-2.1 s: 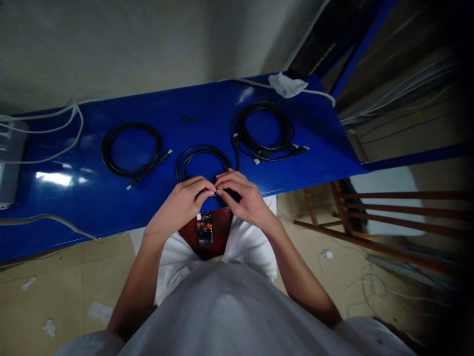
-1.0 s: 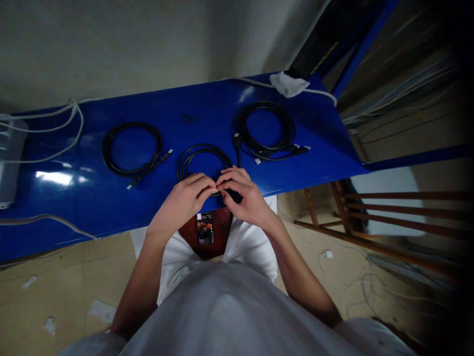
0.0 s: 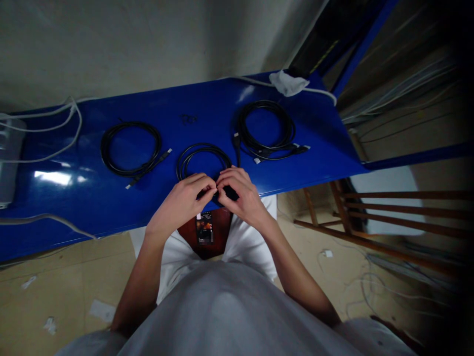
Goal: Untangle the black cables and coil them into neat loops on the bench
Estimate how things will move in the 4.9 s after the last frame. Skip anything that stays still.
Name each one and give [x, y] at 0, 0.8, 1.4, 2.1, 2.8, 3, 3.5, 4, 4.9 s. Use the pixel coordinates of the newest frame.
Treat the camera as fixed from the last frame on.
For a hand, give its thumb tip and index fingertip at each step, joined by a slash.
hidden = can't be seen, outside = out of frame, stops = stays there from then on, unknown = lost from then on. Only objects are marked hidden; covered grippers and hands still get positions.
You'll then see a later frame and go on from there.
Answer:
loosely coiled black cable: [204, 168] [204, 168] [204, 169] [205, 171] [187, 157] [148, 136] [127, 150] [127, 152] [124, 153]
left hand: [215, 189]/[216, 194] [214, 190]/[215, 195] [215, 193]/[218, 194] [212, 198]/[218, 199] [190, 203]/[207, 198] [153, 196]/[176, 189] [130, 190]/[142, 187] [143, 188]/[142, 176] [184, 182]/[184, 176]
right hand: [218, 189]/[218, 191] [218, 191]/[218, 192] [219, 189]/[219, 191] [221, 193]/[215, 193] [216, 184]/[199, 187] [186, 171]/[166, 179] [149, 178]/[140, 180] [215, 227]/[213, 222] [221, 223]/[218, 221]

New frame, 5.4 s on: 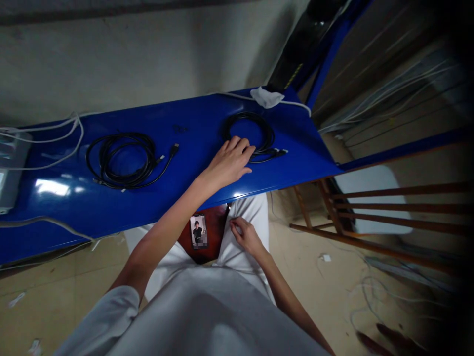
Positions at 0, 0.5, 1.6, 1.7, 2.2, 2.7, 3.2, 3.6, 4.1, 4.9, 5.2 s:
small coiled black cable: [128, 161] [128, 161] [128, 161] [128, 161] [128, 161] [128, 161] [128, 161] [124, 155] [122, 153] stops
loosely coiled black cable: [121, 159] [121, 159] [121, 159] [121, 159] [121, 159] [121, 159] [121, 159] [114, 155] [115, 153] [107, 153] [107, 153]
coiled black HDMI cable: [248, 133] [245, 139] [222, 140] [205, 161] [191, 181] [199, 174] [199, 175] [197, 171] [188, 168] stops
left hand: [249, 169]/[255, 151] [252, 164]/[249, 157] [225, 183]/[226, 172] [209, 198]/[214, 187] [197, 210]/[201, 202] [209, 201]/[214, 189] [171, 180]/[163, 156] [149, 175]/[138, 152] [140, 170]/[139, 154] [156, 178]/[158, 167] [159, 178]/[163, 169]
right hand: [232, 224]/[229, 225] [227, 224]/[223, 224] [234, 220]/[230, 220] [236, 219]/[233, 218] [212, 210]/[211, 193] [236, 169]/[234, 157] [206, 203]/[202, 188] [206, 196]/[200, 190] [199, 194]/[192, 190] [179, 132]/[179, 123] [183, 128]/[183, 131]

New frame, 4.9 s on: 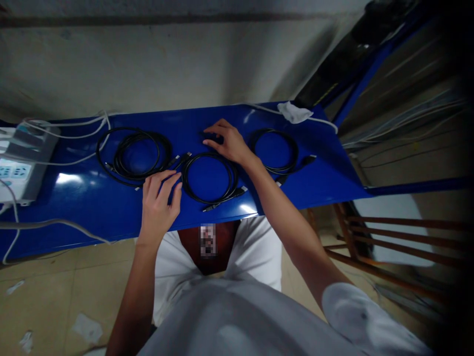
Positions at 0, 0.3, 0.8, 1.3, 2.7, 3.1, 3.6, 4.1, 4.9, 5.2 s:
black twist tie: hidden hidden [209, 139] [220, 126] [212, 144] [218, 206] [227, 215] [229, 202] stops
left hand: [180, 186]/[184, 176] [183, 187]/[188, 178] [183, 187]/[187, 179] [182, 187]/[188, 182] [184, 190]/[189, 183] [218, 214]/[218, 207] [226, 218]/[224, 215] [223, 203]/[234, 198] [224, 200]/[228, 200] [226, 205]/[230, 203]
right hand: [204, 141]/[204, 131] [208, 137]/[207, 139] [207, 138]/[209, 140] [222, 121]/[217, 124] [217, 140]/[212, 146] [221, 212]/[218, 210] [232, 217]/[230, 219] [227, 207]/[227, 208] [228, 205]/[226, 201] [232, 204]/[230, 209]

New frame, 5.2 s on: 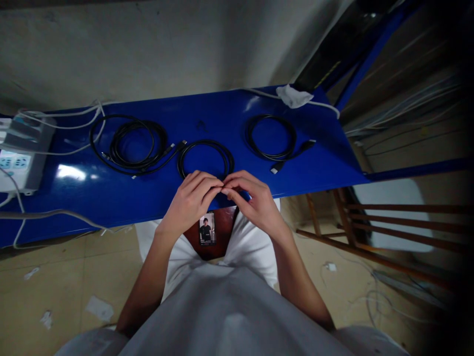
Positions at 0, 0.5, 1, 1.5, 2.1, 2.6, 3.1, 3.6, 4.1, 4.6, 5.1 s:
black twist tie: [223, 186] [228, 188] [234, 191] [226, 186] [227, 186] [224, 187] [226, 183] stops
left hand: [220, 190]/[224, 188] [226, 192]/[227, 180] [216, 189]/[213, 186] [219, 186]/[234, 171] [226, 189]/[234, 178] [219, 177]/[230, 174] [226, 182]/[230, 181] [225, 181]/[226, 182] [224, 183]/[230, 185] [223, 184]/[229, 187] [225, 185]/[229, 183]
right hand: [225, 188]/[224, 193] [231, 191]/[231, 192] [241, 193]/[238, 192] [226, 188]/[228, 188] [227, 188]/[228, 187] [225, 190]/[225, 190] [226, 186]/[227, 187] [225, 188]/[224, 188] [226, 189]/[225, 187] [230, 188]/[229, 186] [231, 186]/[227, 186]

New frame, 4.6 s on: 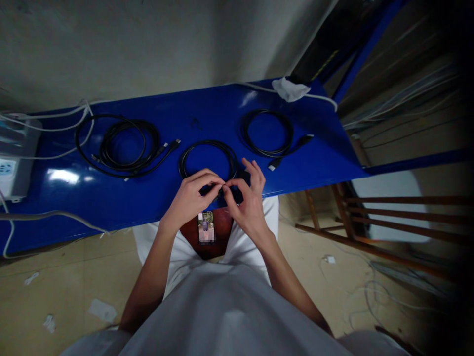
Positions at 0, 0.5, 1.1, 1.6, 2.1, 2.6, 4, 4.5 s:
coiled black HDMI cable: [208, 166] [208, 166] [208, 166] [208, 166] [207, 166] [208, 166] [211, 176] [215, 183]
left hand: [220, 184]/[225, 186] [222, 185]/[226, 182] [225, 184]/[227, 186] [223, 182]/[230, 182] [224, 184]/[227, 187] [218, 187]/[230, 184] [234, 196]/[227, 200] [230, 210]/[231, 210]
right hand: [227, 188]/[225, 186] [227, 186]/[224, 185] [229, 186]/[225, 186] [230, 189]/[225, 183] [222, 225]/[219, 219] [216, 226]/[215, 223] [233, 219]/[232, 218] [235, 209]/[228, 214]

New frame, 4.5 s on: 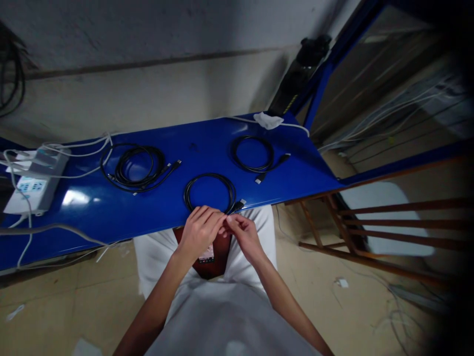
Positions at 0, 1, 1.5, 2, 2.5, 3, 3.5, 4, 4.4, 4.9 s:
coiled black HDMI cable: [210, 195] [135, 161] [138, 166] stops
small coiled black HDMI cable: [252, 153] [252, 153] [253, 153] [247, 161] [231, 159] [210, 165] stops
black twist tie: [193, 146] [193, 146] [193, 146] [196, 147] [199, 148] [186, 142] [192, 134] [195, 137] stops
left hand: [223, 218]/[224, 218] [132, 186]/[143, 182] [136, 185]/[138, 182] [204, 159]/[204, 137] [193, 151]/[203, 149] [184, 141]/[194, 138] [196, 134]/[192, 132] [200, 135]/[193, 135] stops
right hand: [227, 216]/[222, 223] [135, 181]/[139, 183] [264, 177]/[249, 161] [238, 179]/[235, 172] [222, 179]/[220, 174] [197, 187]/[198, 180] [192, 136]/[192, 133] [197, 140]/[194, 136] [194, 143]/[196, 138] [197, 138]/[196, 139]

